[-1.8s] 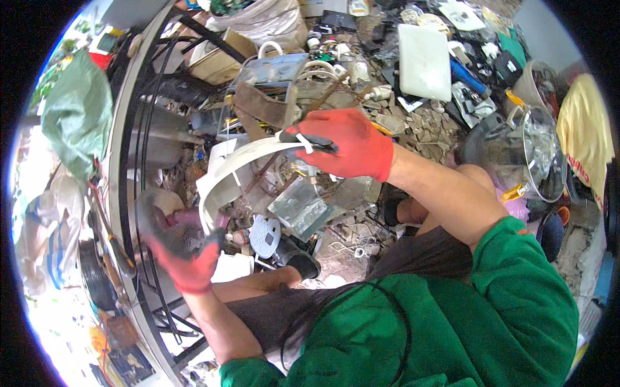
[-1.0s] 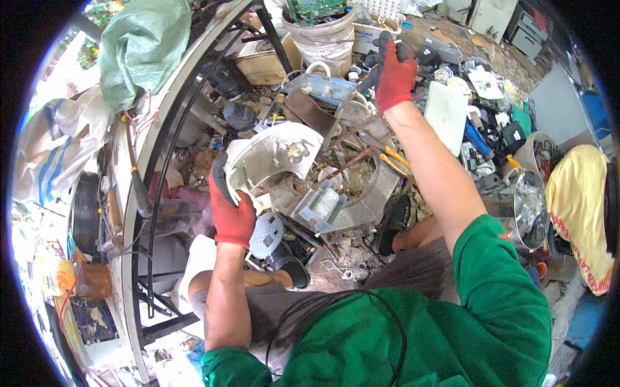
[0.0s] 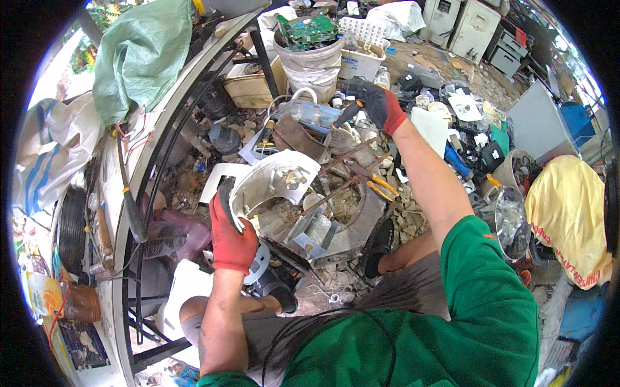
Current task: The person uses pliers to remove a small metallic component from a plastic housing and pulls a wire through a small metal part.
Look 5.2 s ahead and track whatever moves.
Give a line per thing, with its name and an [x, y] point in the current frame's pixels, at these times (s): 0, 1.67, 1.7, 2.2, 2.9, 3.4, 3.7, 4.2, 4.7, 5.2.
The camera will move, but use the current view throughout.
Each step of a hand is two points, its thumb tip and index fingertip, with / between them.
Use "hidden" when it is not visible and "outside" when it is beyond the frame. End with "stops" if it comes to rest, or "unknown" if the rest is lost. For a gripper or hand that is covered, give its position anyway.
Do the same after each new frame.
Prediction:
yellow-handled pliers: [371, 179] [371, 179] [371, 179] [362, 178] [340, 180] [329, 211] [339, 211] [341, 207] [336, 204] [335, 198]
small gray sheet-metal box: [313, 235] [299, 240] [299, 240] [314, 235] [316, 233] [320, 232] [322, 232] [324, 231] stops
left hand: [238, 220]/[227, 183] [253, 218]/[232, 184] [253, 219]/[232, 185] [248, 217]/[231, 184] [240, 224]/[222, 195] [266, 223]/[239, 199] [276, 224]/[245, 198] [278, 223]/[252, 200] [280, 228]/[253, 204] [287, 233]/[257, 207]
right hand: [357, 95]/[347, 87] [218, 56]/[215, 50] [248, 64]/[245, 54] [370, 200]/[379, 167] [362, 195]/[347, 190] [363, 228]/[343, 225] [366, 229]/[350, 225] [375, 235]/[365, 230] [366, 210]/[354, 218] [374, 194]/[358, 206]

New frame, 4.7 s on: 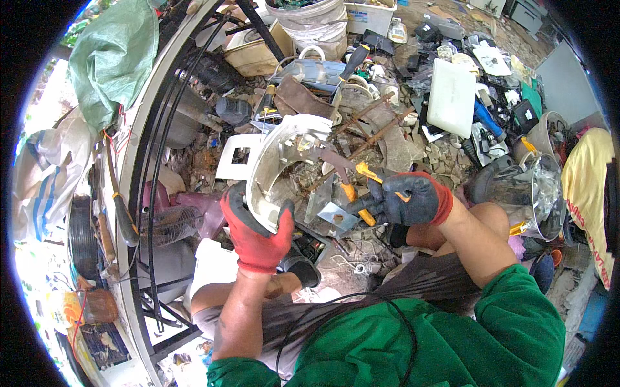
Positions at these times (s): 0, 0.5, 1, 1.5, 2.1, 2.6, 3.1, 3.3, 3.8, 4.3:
curved white plastic housing: [276, 155] [272, 154] [277, 158] [276, 167] [278, 169] [279, 169] [276, 158] [259, 154] [253, 151] [242, 162]
yellow-handled pliers: [350, 173] [348, 167] [348, 169] [353, 182] [359, 182] [362, 181] [361, 186] [367, 170] [348, 183] [336, 191]
small gray sheet-metal box: [333, 208] [335, 206] [339, 207] [336, 205] [337, 204] [340, 205] [336, 207] [324, 210] [318, 209] [312, 212]
left hand: [283, 208]/[247, 186] [290, 214]/[249, 190] [301, 229]/[259, 196] [303, 241]/[259, 207] [299, 247]/[262, 211] [297, 244]/[262, 211] [279, 214]/[229, 187] [237, 189]/[211, 169] [203, 169]/[186, 153] [195, 190]/[178, 179]
right hand: [385, 181]/[371, 191] [393, 162]/[372, 178] [390, 168]/[372, 178] [402, 183]/[374, 187] [409, 184]/[381, 188] [405, 184]/[377, 186] [393, 214]/[368, 193] [406, 200]/[378, 180] [391, 198]/[363, 176] [372, 203]/[350, 186]

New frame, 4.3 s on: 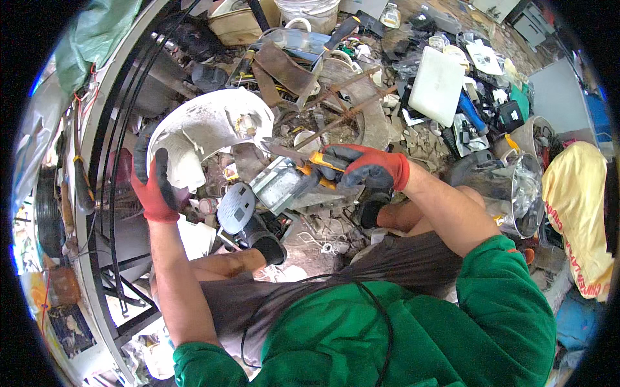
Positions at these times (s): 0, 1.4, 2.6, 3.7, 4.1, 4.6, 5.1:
curved white plastic housing: [208, 128] [210, 118] [218, 116] [245, 100] [251, 100] [253, 101] [257, 101]
yellow-handled pliers: [305, 161] [325, 158] [330, 162] [334, 170] [337, 175] [337, 176] [341, 182]
small gray sheet-metal box: [279, 185] [267, 188] [265, 189] [277, 182] stops
left hand: [156, 156]/[141, 146] [162, 153]/[154, 124] [164, 150]/[155, 117] [186, 105]/[179, 78] [196, 103]/[195, 77] [189, 106]/[187, 80] [195, 108]/[192, 80]
right hand: [344, 177]/[321, 158] [366, 186]/[340, 155] [379, 191]/[343, 162] [376, 208]/[342, 182] [380, 208]/[344, 181] [369, 210]/[349, 194] [374, 215]/[344, 189]

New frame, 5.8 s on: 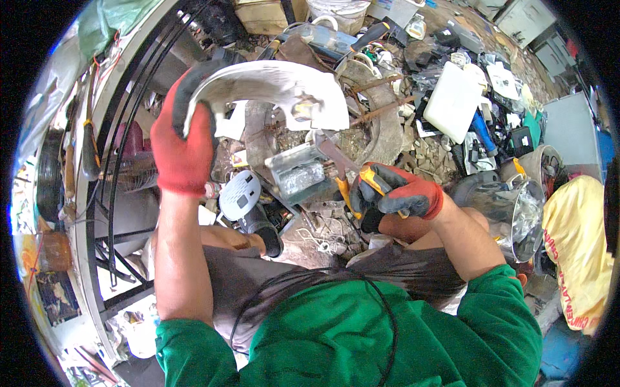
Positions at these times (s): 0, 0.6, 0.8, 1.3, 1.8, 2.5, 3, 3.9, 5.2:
curved white plastic housing: [269, 87] [249, 101] [266, 102] [293, 110] [301, 118] [305, 121] [302, 127] [269, 72] [231, 92]
yellow-handled pliers: [351, 171] [357, 138] [364, 135] [390, 130] [388, 133] [396, 144] [408, 156] [347, 159] [368, 147]
small gray sheet-metal box: [298, 171] [283, 180] [276, 185] [268, 201] [262, 210] [263, 212] [260, 214] [294, 165] [326, 150]
left hand: [199, 106]/[197, 72] [199, 122]/[202, 77] [219, 122]/[230, 71] [251, 120]/[275, 68] [264, 119]/[288, 70] [263, 126]/[285, 74] [263, 136]/[287, 82] [298, 187]/[282, 156] [194, 88]/[187, 77]
right hand: [386, 207]/[360, 190] [384, 171]/[365, 154] [396, 164]/[376, 151] [423, 157]/[417, 145] [417, 153]/[403, 142] [429, 158]/[408, 141] [437, 207]/[415, 170] [362, 210]/[346, 172] [369, 176]/[362, 163]

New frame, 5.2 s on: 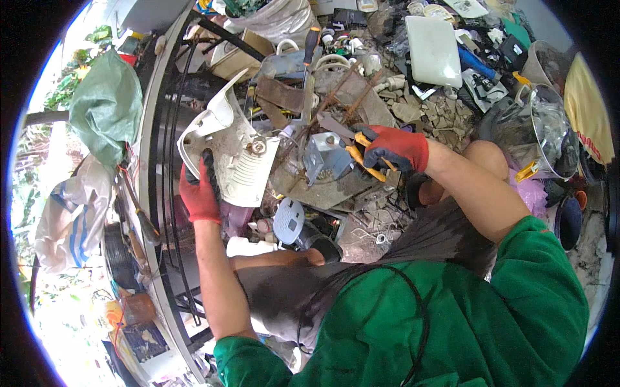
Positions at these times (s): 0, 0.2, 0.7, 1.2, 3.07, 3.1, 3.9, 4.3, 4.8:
curved white plastic housing: [231, 150] [224, 154] [210, 170] [214, 175] [232, 168] [232, 168] [237, 172] [244, 161] [243, 165]
yellow-handled pliers: [353, 139] [346, 150] [345, 131] [337, 139] [327, 141] [326, 141] [335, 133] [339, 129] [332, 129]
small gray sheet-metal box: [325, 158] [322, 162] [327, 171] [326, 179] [332, 182] stops
left hand: [202, 161]/[194, 155] [195, 168]/[189, 162] [186, 187]/[179, 177] [189, 195]/[177, 187] [195, 216]/[171, 208] [195, 216]/[172, 208] [182, 235]/[162, 219] [192, 210]/[184, 196] [199, 211]/[179, 197]
right hand: [365, 163]/[356, 155] [353, 164]/[345, 157] [358, 151]/[346, 124] [355, 160]/[348, 153] [371, 180]/[349, 154] [371, 180]/[350, 153] [383, 174]/[355, 146] [392, 174]/[361, 143] [391, 169]/[357, 139]

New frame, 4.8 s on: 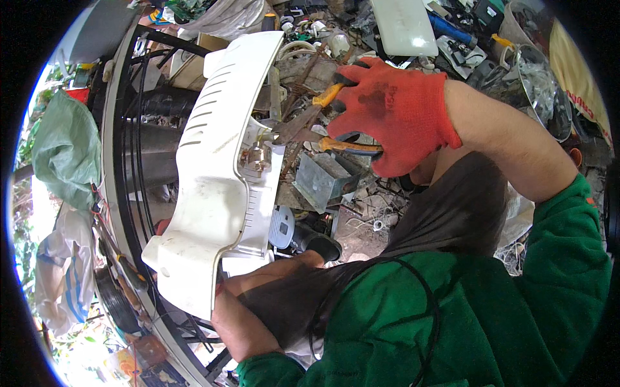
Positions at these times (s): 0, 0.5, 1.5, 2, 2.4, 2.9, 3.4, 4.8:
curved white plastic housing: [218, 179] [218, 174] [212, 174] [198, 188] [211, 213] [202, 211] [206, 219] [215, 209]
yellow-handled pliers: [312, 122] [315, 121] [311, 127] [311, 170] [293, 204] [304, 117] [321, 172] [300, 171]
small gray sheet-metal box: [324, 180] [325, 180] [326, 177] [303, 173] [316, 175] [311, 194] [316, 200] [312, 192]
left hand: [180, 241]/[157, 229] [183, 235]/[156, 226] [172, 234]/[153, 226] [173, 222]/[161, 205] [193, 270]/[180, 253] [169, 262]/[163, 245] [159, 274]/[162, 250] [187, 282]/[176, 264]
right hand: [388, 160]/[343, 129] [389, 156]/[344, 126] [376, 154]/[336, 135] [363, 206]/[348, 199] [316, 231]/[298, 213] [341, 149]/[320, 116] [355, 186]/[333, 165] [331, 194]/[317, 161]

